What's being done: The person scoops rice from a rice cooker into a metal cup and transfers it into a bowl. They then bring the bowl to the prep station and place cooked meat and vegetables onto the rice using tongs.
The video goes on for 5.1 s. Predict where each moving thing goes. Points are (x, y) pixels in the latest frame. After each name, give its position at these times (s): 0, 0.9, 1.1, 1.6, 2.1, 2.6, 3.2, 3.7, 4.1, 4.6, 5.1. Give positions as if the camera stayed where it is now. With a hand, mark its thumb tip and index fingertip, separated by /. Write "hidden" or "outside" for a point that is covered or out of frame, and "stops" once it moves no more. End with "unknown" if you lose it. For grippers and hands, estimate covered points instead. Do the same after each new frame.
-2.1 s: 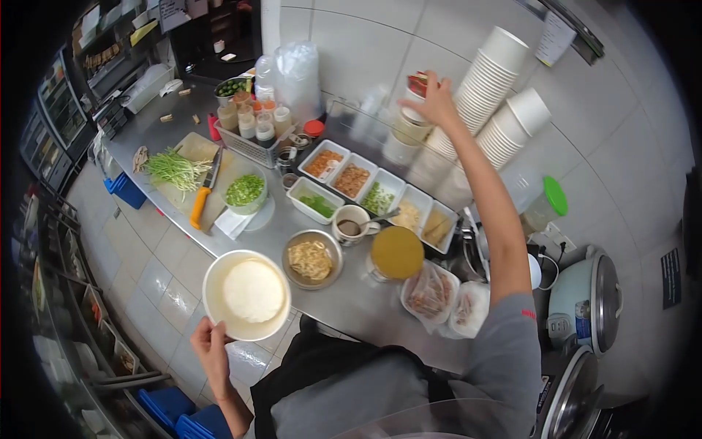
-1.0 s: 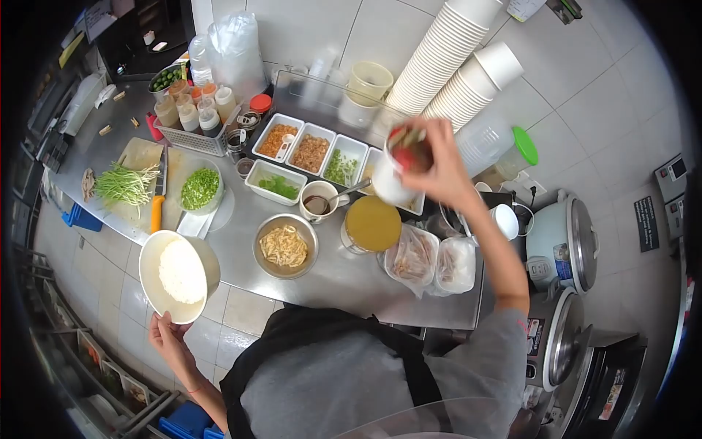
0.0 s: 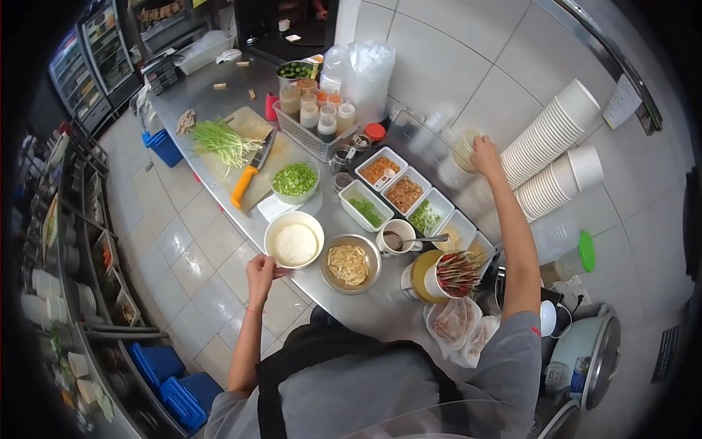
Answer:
white paper bowl of rice: (294, 240) (310, 234) (310, 234) (310, 234) (310, 234) (310, 234) (303, 232) (220, 240) (137, 217) (75, 191) (36, 232)
yellowish plastic tub: (468, 151) (552, 126) (553, 126) (520, 125) (465, 162) (456, 165) (449, 169) hidden hidden hidden hidden
white paper cup of dark greens: (454, 172) (462, 169) (462, 168) (462, 99) (319, 167) (249, 204) (228, 260) (139, 300) (92, 265) (53, 240) (38, 255)
clear round plastic lid: hidden (468, 161) (469, 158) (461, 94) (315, 161) (238, 200) (227, 259) (138, 299) (94, 264) (53, 244) (38, 261)
left hand: (270, 257)/(276, 263) (460, 154)/(459, 145) (470, 147)/(467, 138) (442, 92)/(437, 83) (284, 169)/(281, 150) (213, 215)/(210, 200) (207, 275)/(198, 258) (135, 317)/(127, 307) (92, 277)/(86, 266) (53, 253)/(53, 253) (38, 263)/(39, 268)
right hand: (472, 156)/(474, 144) (560, 161)/(568, 155) (559, 159)/(568, 153) (518, 146)/(527, 140) (471, 160)/(470, 151) (475, 166)/(472, 169) (321, 222)/(320, 212) (233, 214)/(228, 214) (149, 199)/(147, 198) (82, 182)/(83, 181) (39, 227)/(40, 226)

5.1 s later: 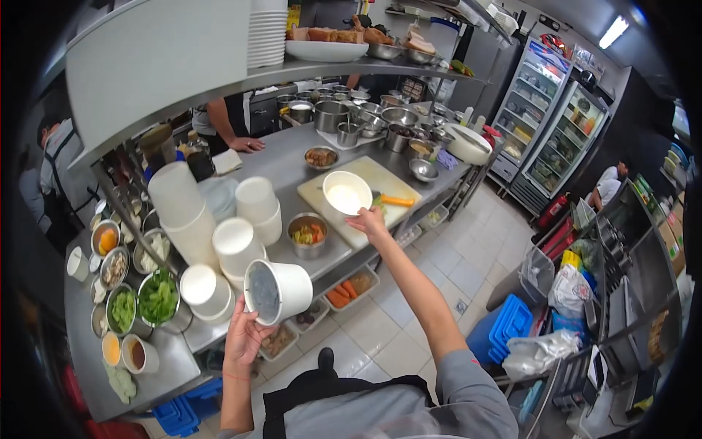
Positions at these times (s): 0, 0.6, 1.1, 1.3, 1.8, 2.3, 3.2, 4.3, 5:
white paper bowl of rice: (347, 194) (322, 187) stops
white paper cup of dark greens: (278, 292) (325, 197) (401, 157) (390, 156) (375, 165) stops
clear round plastic lid: (262, 292) (325, 193) (403, 154) (399, 147) (415, 160) (488, 261) hidden hidden hidden
left hand: (254, 315)/(250, 291) (319, 209)/(306, 196) (384, 147)/(389, 147) (380, 149)/(382, 148) (367, 159)/(363, 158) (461, 208)/(455, 200) (400, 390)/(401, 385) (361, 420)/(346, 423) (390, 239)/(402, 237)
right hand: (357, 210)/(360, 208) (352, 172)/(364, 159) (399, 167)/(402, 150) (400, 151)/(398, 144) (427, 159)/(418, 158) (497, 263)/(493, 262) unknown

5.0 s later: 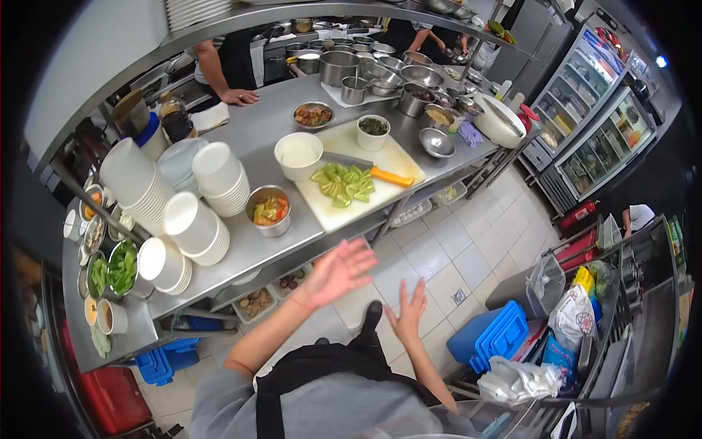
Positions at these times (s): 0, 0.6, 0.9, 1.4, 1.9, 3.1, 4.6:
white paper bowl of rice: (298, 155) (298, 152) (302, 151) (304, 130) (298, 121) (309, 125) (298, 129)
metal tongs: hidden hidden hidden (370, 80) (337, 103) (318, 100) (317, 93)
browned meat pieces: (313, 115) (313, 115) (313, 115) (313, 115) (313, 115) (307, 114) (286, 134)
left hand: (342, 243)/(364, 241) (297, 166)/(292, 174) (302, 162)/(298, 168) (301, 146)/(295, 145) (297, 132)/(290, 134) (305, 136)/(302, 139) (297, 136)/(290, 142)
right hand: (386, 305)/(403, 282) (396, 82)/(393, 71) (371, 84)/(367, 80) (372, 79)/(368, 75) (349, 103)/(351, 99) (328, 98)/(329, 93) (325, 92)/(330, 93)

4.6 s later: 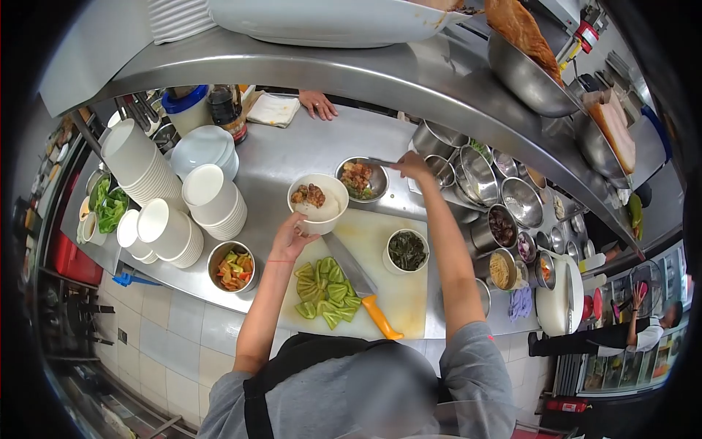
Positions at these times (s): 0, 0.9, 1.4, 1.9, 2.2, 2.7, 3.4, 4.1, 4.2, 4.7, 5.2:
white paper bowl of rice: (318, 202) (331, 204) (316, 208) (322, 204) (329, 205) (314, 209) (325, 201) (327, 218) (327, 218) (320, 217) (307, 213)
metal tongs: (381, 162) (346, 199) (374, 169) (376, 170) (368, 185) (372, 179) (373, 191) (361, 188) (359, 185) (352, 194) (362, 171)
browned meat pieces: (308, 195) (320, 203) (308, 208) (313, 205) (323, 206) (311, 208) (324, 202) (326, 217) (326, 217) (321, 216) (306, 213)
left hand: (303, 215)/(302, 211) (315, 221)/(314, 210) (301, 222)/(301, 218) (307, 224)/(307, 218) (312, 226)/(314, 218) (297, 230)/(297, 224) (310, 224)/(307, 218) (307, 240)/(307, 226) (307, 239)/(309, 226) (300, 239)/(303, 229) (287, 235)/(292, 227)
right hand: (389, 167)/(397, 170) (371, 201)/(369, 189) (383, 172)/(397, 177) (397, 177)/(403, 176) (383, 193)/(390, 186) (386, 183)/(393, 179) (402, 190)/(403, 196) (380, 190)/(384, 179) (377, 188)/(380, 177) (371, 196)/(372, 184) (375, 176)/(380, 170)

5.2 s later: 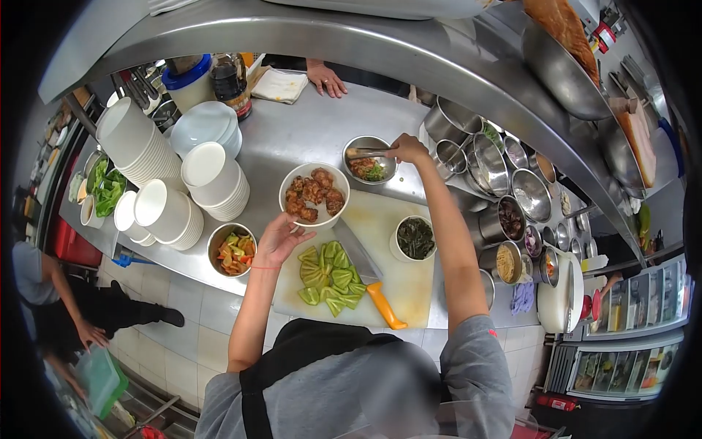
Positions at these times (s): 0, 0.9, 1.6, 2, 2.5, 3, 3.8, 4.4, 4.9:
white paper bowl of rice: (314, 195) (313, 196) (315, 194) (307, 190) (311, 197) (321, 201) (329, 227) (316, 209) (321, 201)
metal tongs: (373, 153) (379, 159) (389, 157) (389, 152) (386, 137) (363, 192) (363, 179) (363, 207) (337, 207)
browned meat pieces: (313, 194) (312, 195) (313, 192) (307, 189) (309, 197) (318, 203) (326, 227) (312, 210) (318, 201)
left hand: (292, 219)/(297, 210) (294, 219)/(298, 211) (293, 217)/(297, 210) (290, 218)/(299, 204) (294, 225)/(298, 209) (300, 224)/(303, 216) (303, 247)/(308, 242) (300, 234)/(299, 224) (311, 229)/(306, 214)
right hand: (386, 158)/(391, 152) (393, 161)/(399, 157) (402, 162)/(410, 162) (399, 158)/(409, 162) (403, 151)/(409, 147) (387, 192)/(387, 174) (388, 174)/(388, 165) (386, 211)/(387, 192) (356, 213)/(359, 200)

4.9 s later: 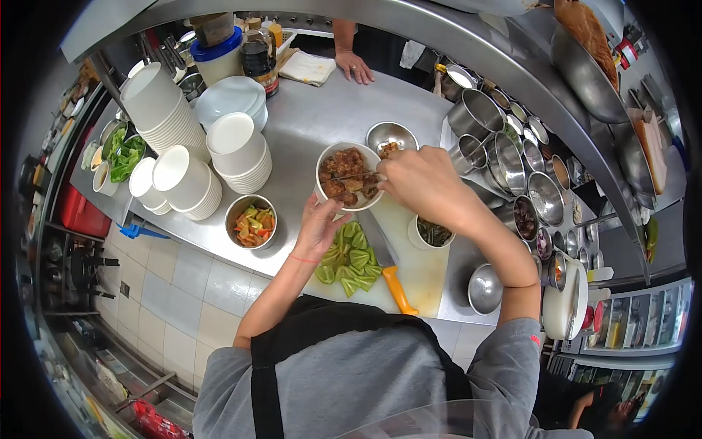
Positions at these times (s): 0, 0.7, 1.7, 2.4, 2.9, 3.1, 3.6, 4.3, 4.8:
white paper bowl of rice: (350, 177) (344, 176) (340, 170) (342, 178) (403, 192) (404, 191) (397, 194) stops
metal tongs: (370, 180) (394, 177) (388, 179) (439, 121) (420, 139) (418, 137) (409, 130) (419, 143) (425, 130)
browned meat pieces: (347, 177) (341, 176) (338, 170) (340, 179) (400, 193) (402, 192) (395, 194) stops
left hand: (337, 204)/(332, 189) (326, 202)/(324, 189) (326, 194)/(326, 191) (318, 197)/(327, 187) (386, 199)/(387, 194) (389, 194)/(392, 190) (347, 229)/(347, 212) (275, 354)/(286, 353) (271, 305)/(269, 322)
right hand: (388, 188)/(392, 175) (416, 186)/(419, 173) (410, 195)/(417, 189) (435, 149)/(442, 151) (417, 147)/(424, 148) (426, 136)/(435, 132) (419, 133)/(428, 129) (426, 143)/(435, 135) (438, 136)/(444, 135)

